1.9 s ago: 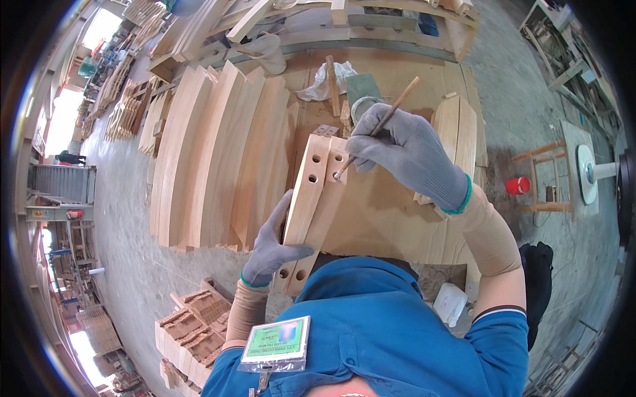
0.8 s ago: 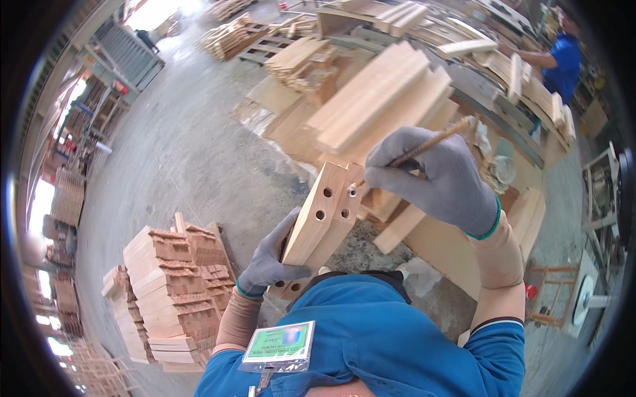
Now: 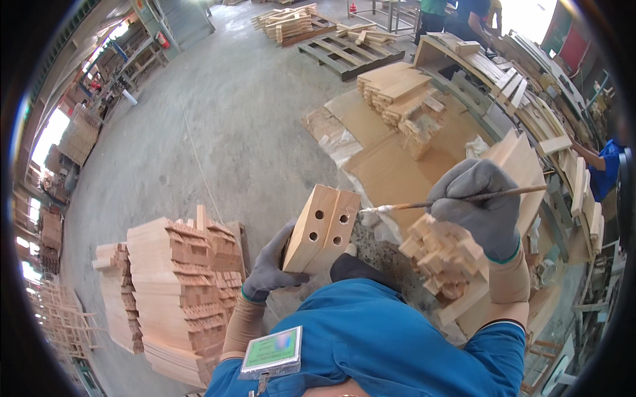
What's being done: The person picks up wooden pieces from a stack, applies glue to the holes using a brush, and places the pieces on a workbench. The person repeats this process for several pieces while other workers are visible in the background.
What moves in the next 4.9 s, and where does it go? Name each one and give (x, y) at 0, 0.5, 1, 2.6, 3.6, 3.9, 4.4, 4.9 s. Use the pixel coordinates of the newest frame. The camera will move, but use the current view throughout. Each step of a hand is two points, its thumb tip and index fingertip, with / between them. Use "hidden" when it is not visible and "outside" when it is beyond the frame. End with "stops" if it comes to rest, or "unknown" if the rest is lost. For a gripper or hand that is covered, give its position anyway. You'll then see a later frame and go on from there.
thin glue brush: (452, 200) (409, 115) hidden hidden hidden (283, 392) outside outside
pair of short wooden pieces with drilled holes: (318, 233) (331, 143) (391, 68) hidden hidden hidden hidden hidden
left hand: (308, 281)/(304, 221) (313, 176)/(318, 135) (387, 72)/(396, 66) (485, 77)/(492, 70) (392, 189)/(410, 185) (354, 246)/(380, 237) (388, 320)/(410, 317) (436, 350)/(451, 344)
right hand: (433, 209)/(459, 199) (400, 127)/(396, 113) (491, 146)/(495, 134) (480, 162)/(493, 156) (372, 337)/(391, 341) (281, 382)/(293, 387) (358, 393)/outside outside

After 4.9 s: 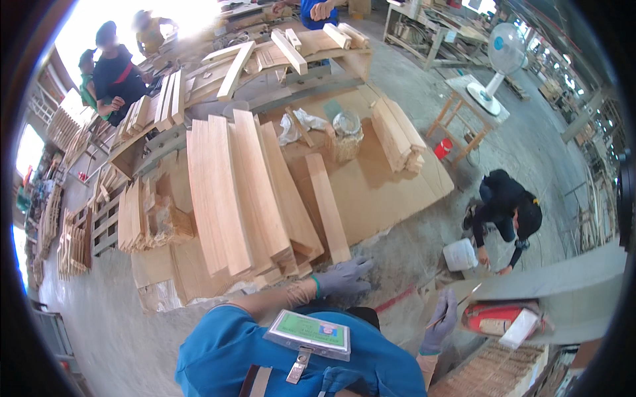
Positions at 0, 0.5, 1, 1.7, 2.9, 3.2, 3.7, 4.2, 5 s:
thin glue brush: (454, 306) (478, 211) (467, 188) (385, 115) (382, 80) (381, 75) (392, 92) (388, 89) (390, 102)
long curved wooden rail: (327, 206) (327, 206) (324, 196) (323, 68) (333, 41) (338, 42) stops
long curved wooden rail: hidden hidden hidden (330, 78) (354, 44) stops
flat wooden stirring stick: (299, 126) (299, 126) (299, 126) (299, 126) (299, 126) (299, 126) (295, 126) (378, 100) (415, 105)
glue cup with green plate handle: (345, 122) (345, 122) (345, 122) (345, 122) (345, 122) (345, 122) (345, 122) (345, 122) (370, 107)
left hand: (368, 286)/(372, 265) (356, 225)/(319, 212) (344, 221)/(312, 219) (342, 107)/(328, 105) (337, 43)/(330, 44) (306, 76)/(306, 78) (301, 133)/(294, 140) (378, 109)/(378, 118) (358, 91)/(355, 93)
right hand: (442, 300)/(449, 290) (465, 214)/(467, 205) (457, 192)/(456, 186) (376, 142)/(372, 110) (367, 56)/(362, 60) (389, 69)/(384, 72) (382, 93)/(377, 89) (376, 112)/(373, 101) (410, 114)/(407, 108)

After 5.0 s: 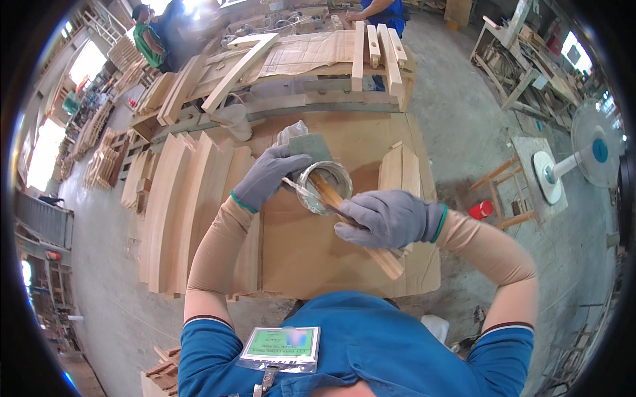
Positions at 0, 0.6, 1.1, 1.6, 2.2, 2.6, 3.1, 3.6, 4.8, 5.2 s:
thin glue brush: (323, 203) (374, 196) (396, 196) (296, 251) (325, 184) (351, 157) (365, 157) (433, 175) (402, 93) (408, 112)
flat wooden stirring stick: (356, 224) (377, 231) (406, 223) (364, 319) (368, 268) (390, 246) (384, 230) (422, 236) (430, 210) (417, 197)
glue cup with green plate handle: (323, 184) (308, 164) (311, 184) (296, 205) (294, 145) (290, 137) (281, 118) (287, 116) (299, 117) (284, 119)
left hand: (307, 158)/(312, 156) (267, 160)/(268, 149) (278, 159)/(284, 147) (274, 162)/(286, 145) (266, 112)/(271, 102) (264, 99)/(263, 96) (239, 85)/(247, 76) (222, 99)/(227, 67) (249, 84)/(255, 63) (241, 92)/(241, 71)
right hand: (351, 228)/(345, 221) (358, 221)/(358, 204) (370, 215)/(359, 195) (352, 305)/(344, 299) (367, 255)/(335, 258) (380, 241)/(353, 238) (383, 227)/(355, 228) (380, 236)/(387, 227) (402, 213)/(371, 218) (396, 197)/(381, 189)

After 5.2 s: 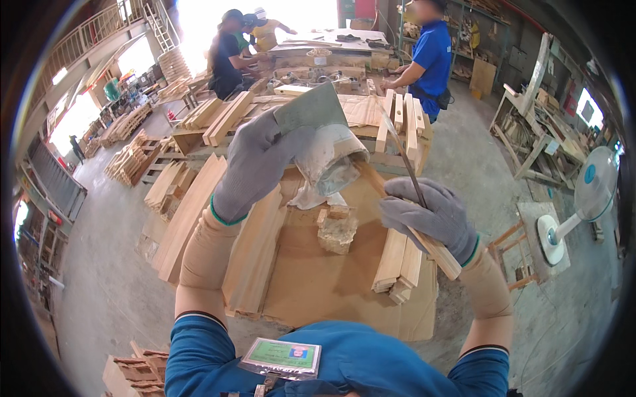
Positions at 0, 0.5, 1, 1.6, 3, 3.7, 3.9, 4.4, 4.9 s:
thin glue brush: (405, 161) (416, 200) (380, 234) (407, 229) (384, 228) (370, 242) (373, 252) (417, 266) (431, 281)
flat wooden stirring stick: (407, 218) (390, 218) (366, 248) (400, 230) (312, 193) stops
glue cup with green plate handle: (329, 155) (333, 164) (323, 175) (336, 218) (336, 218) (338, 219) (340, 222) (333, 215) (338, 216)
left hand: (305, 132)/(305, 118) (306, 146)/(308, 137) (300, 160)/(304, 159) (326, 203)/(328, 198) (312, 192)/(311, 192) (328, 200)/(324, 205) (329, 202)/(324, 205) (320, 198)/(321, 196) (369, 236)/(365, 221)
right hand: (394, 220)/(382, 207) (385, 233)/(382, 221) (369, 269)/(360, 260) (414, 233)/(407, 224) (385, 231)/(385, 227) (358, 238)/(364, 238) (365, 253)/(367, 250) (411, 270)/(409, 267) (404, 290)/(427, 272)

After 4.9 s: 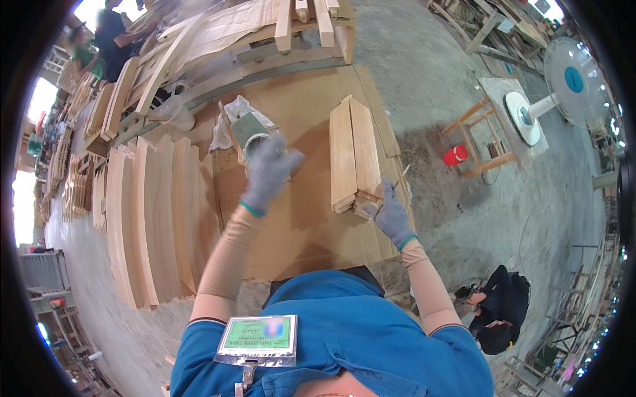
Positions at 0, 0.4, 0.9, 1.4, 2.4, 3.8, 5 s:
thin glue brush: (396, 186) (393, 171) (390, 149) (360, 162) (301, 190) (226, 151) (212, 150)
pair of short wooden pieces with drilled holes: (354, 151) (349, 148) (337, 140) (293, 192) (224, 214) (228, 244) (229, 246)
left hand: (298, 158)/(288, 139) (349, 201)/(317, 167) (341, 193)/(334, 184) (302, 244)/(287, 198) (231, 236)/(226, 203) (235, 284)/(227, 234) (238, 283)/(230, 235)
right hand: (367, 204)/(388, 176) (358, 199)/(379, 168) (356, 159)/(383, 130) (283, 198)/(299, 157) (284, 184)/(288, 179) (209, 176)/(222, 175) (196, 172)/(209, 172)

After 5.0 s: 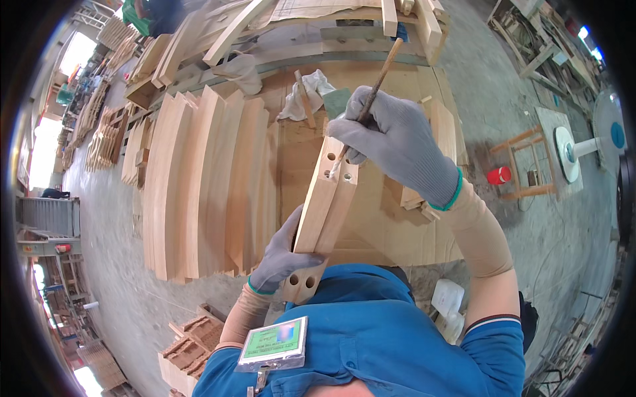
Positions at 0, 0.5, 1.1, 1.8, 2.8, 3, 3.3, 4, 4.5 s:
thin glue brush: (366, 107) (389, 140) (374, 150) (387, 106) (367, 97) (377, 98) (393, 89) (371, 89) (383, 97)
pair of short wooden pieces with drilled holes: (323, 216) (303, 202) (304, 199) (307, 202) (314, 209) stops
left hand: (323, 259)/(316, 205) (307, 224)/(301, 192) (310, 219)/(303, 192) (310, 232)/(305, 190) (315, 245)/(309, 195) (315, 248)/(309, 197) stops
right hand: (338, 125)/(353, 129) (374, 137)/(377, 137) (366, 150)/(371, 150) (387, 99)/(384, 102) (348, 114)/(356, 116) (359, 111)/(363, 113) (371, 101)/(376, 103) (349, 116)/(356, 115) (357, 117)/(366, 116)

